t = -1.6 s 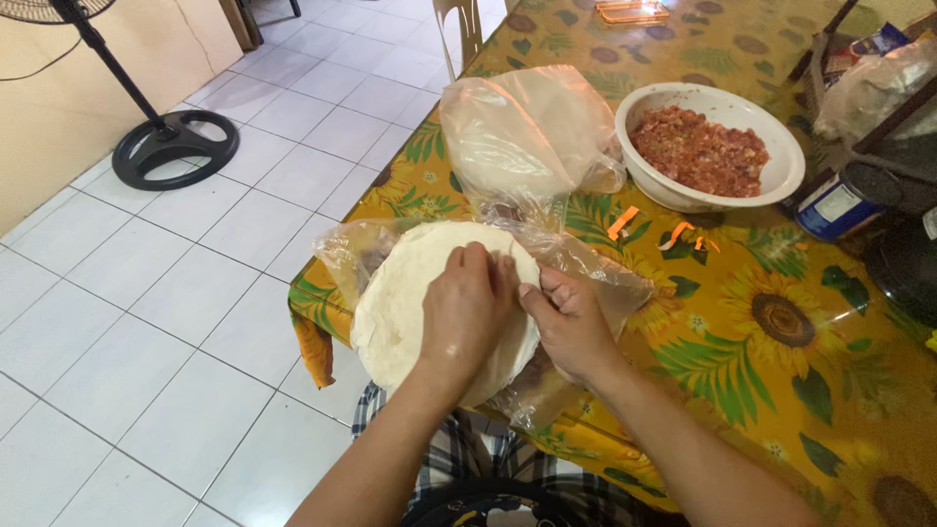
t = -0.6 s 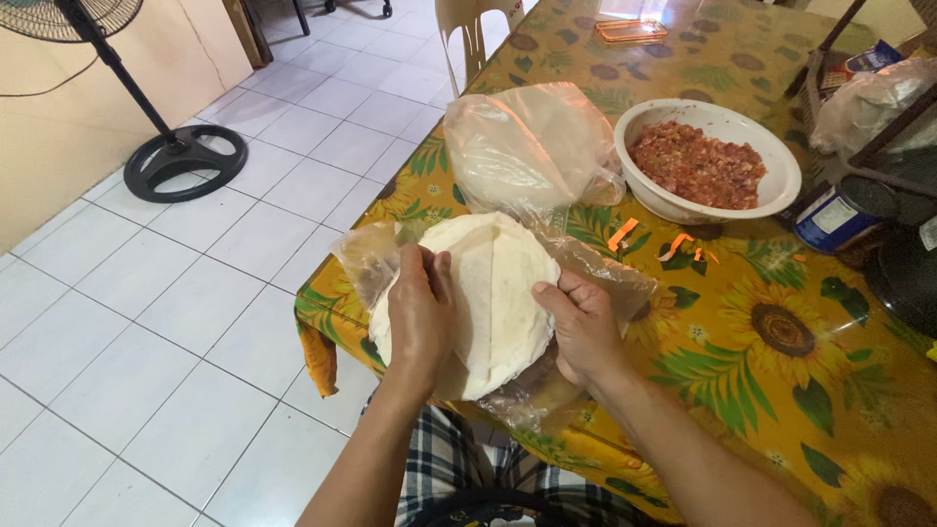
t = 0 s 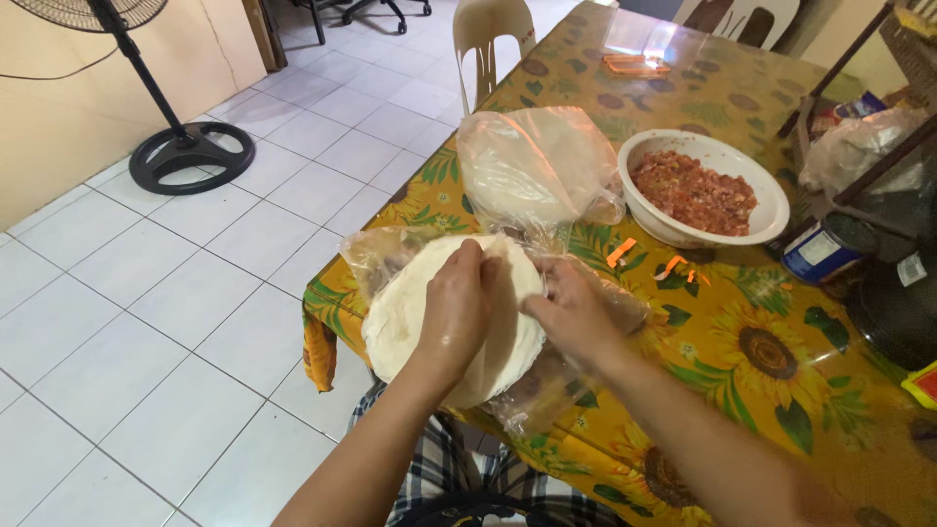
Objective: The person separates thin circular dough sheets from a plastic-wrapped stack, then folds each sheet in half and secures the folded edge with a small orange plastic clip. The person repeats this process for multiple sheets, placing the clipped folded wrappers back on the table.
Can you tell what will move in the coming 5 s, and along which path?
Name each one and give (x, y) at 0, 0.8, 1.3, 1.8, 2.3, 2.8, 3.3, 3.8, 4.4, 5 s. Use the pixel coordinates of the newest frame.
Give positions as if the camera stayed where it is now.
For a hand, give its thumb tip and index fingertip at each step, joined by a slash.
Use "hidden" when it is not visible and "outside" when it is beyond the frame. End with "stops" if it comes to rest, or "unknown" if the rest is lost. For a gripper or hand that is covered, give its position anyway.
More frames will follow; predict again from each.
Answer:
stack of round dough wrappers: (454, 319) (448, 324) (444, 334) (461, 329) (474, 312) (480, 295) (483, 292) (486, 293) (495, 291) (519, 297)
single thin dough wrapper: (461, 315) (440, 321) (436, 327) (427, 316) (425, 296) (422, 280) (416, 281) (416, 278) (395, 283) (391, 274)
left hand: (494, 261)/(481, 265) (442, 271)/(427, 277) (465, 278)/(462, 269) (432, 266)/(429, 257) (404, 237)/(400, 236) (381, 229)/(382, 231) (369, 231)/(375, 235) (414, 234)/(399, 244) (387, 232)/(379, 241) (392, 232)/(366, 239)
right hand: (520, 296)/(518, 267) (495, 297)/(482, 270) (491, 288)/(477, 281) (501, 286)/(487, 275) (518, 274)/(507, 257) (528, 265)/(519, 250) (527, 263)/(517, 244) (531, 263)/(521, 243) (537, 262)/(527, 244) (558, 260)/(543, 247)

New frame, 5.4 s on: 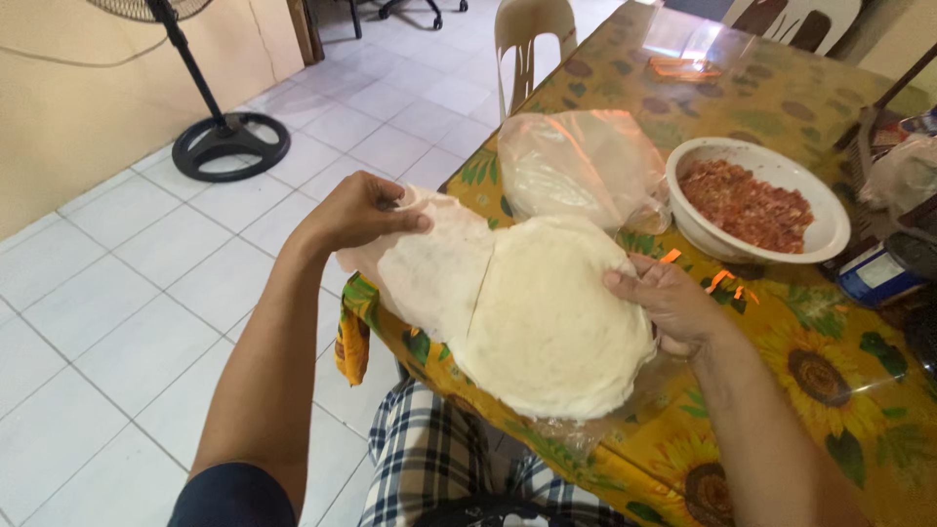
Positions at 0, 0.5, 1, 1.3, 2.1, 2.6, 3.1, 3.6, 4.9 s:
stack of round dough wrappers: (555, 316) (577, 343) (544, 332) (544, 332) (544, 332) (544, 332) (544, 332) (546, 342) (536, 307)
single thin dough wrapper: (425, 263) (389, 226) (651, 241) (811, 304) (604, 180) (588, 180) (561, 194) hidden hidden
translucent plastic bag with orange stripe: (581, 170) (581, 170) (581, 170) (592, 164) (590, 148) (590, 144) (585, 176) stops
left hand: (427, 225)/(393, 227) (408, 197)/(395, 178) (668, 172)/(647, 170) (639, 255)/(641, 227) (534, 157)/(590, 83) (558, 186)/(610, 145) (639, 297)/(645, 292) (503, 314)/(496, 271) (549, 220)/(562, 232)
right hand: (609, 277)/(589, 266) (615, 277)/(595, 267) (698, 226)/(748, 171) (840, 270)/(797, 255) (609, 143)/(573, 127) (579, 179)/(569, 175) (573, 190)/(583, 160) (531, 336)/(513, 328) (650, 294)/(605, 282)

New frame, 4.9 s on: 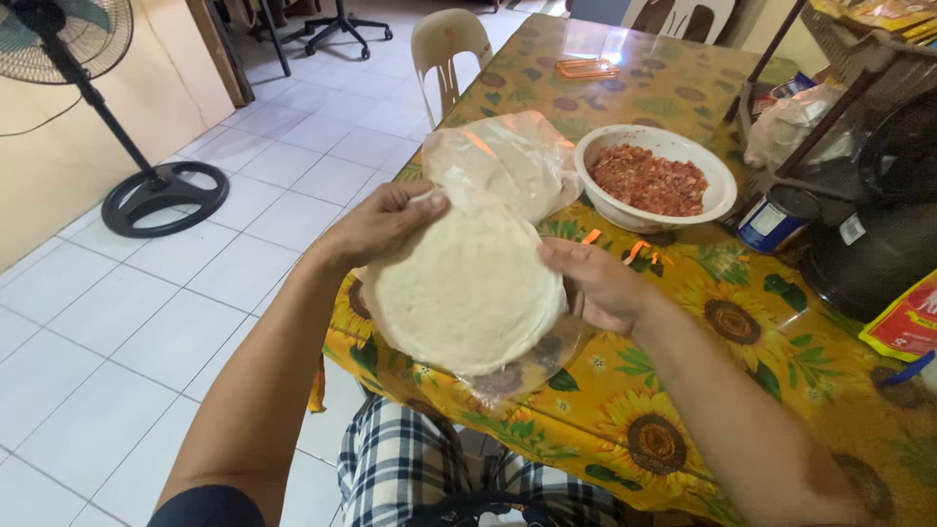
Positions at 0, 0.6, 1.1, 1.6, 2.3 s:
stack of round dough wrappers: (466, 281) (490, 280) (482, 297) (456, 291) (457, 293)
left hand: (450, 195)/(467, 206) (432, 253)/(450, 212) (417, 276)/(445, 237) (470, 236)/(477, 205) (468, 245)/(460, 214)
right hand: (545, 247)/(514, 246) (563, 232)/(520, 234) (549, 259)/(537, 243) (513, 271)/(497, 259) (514, 267)/(503, 270)

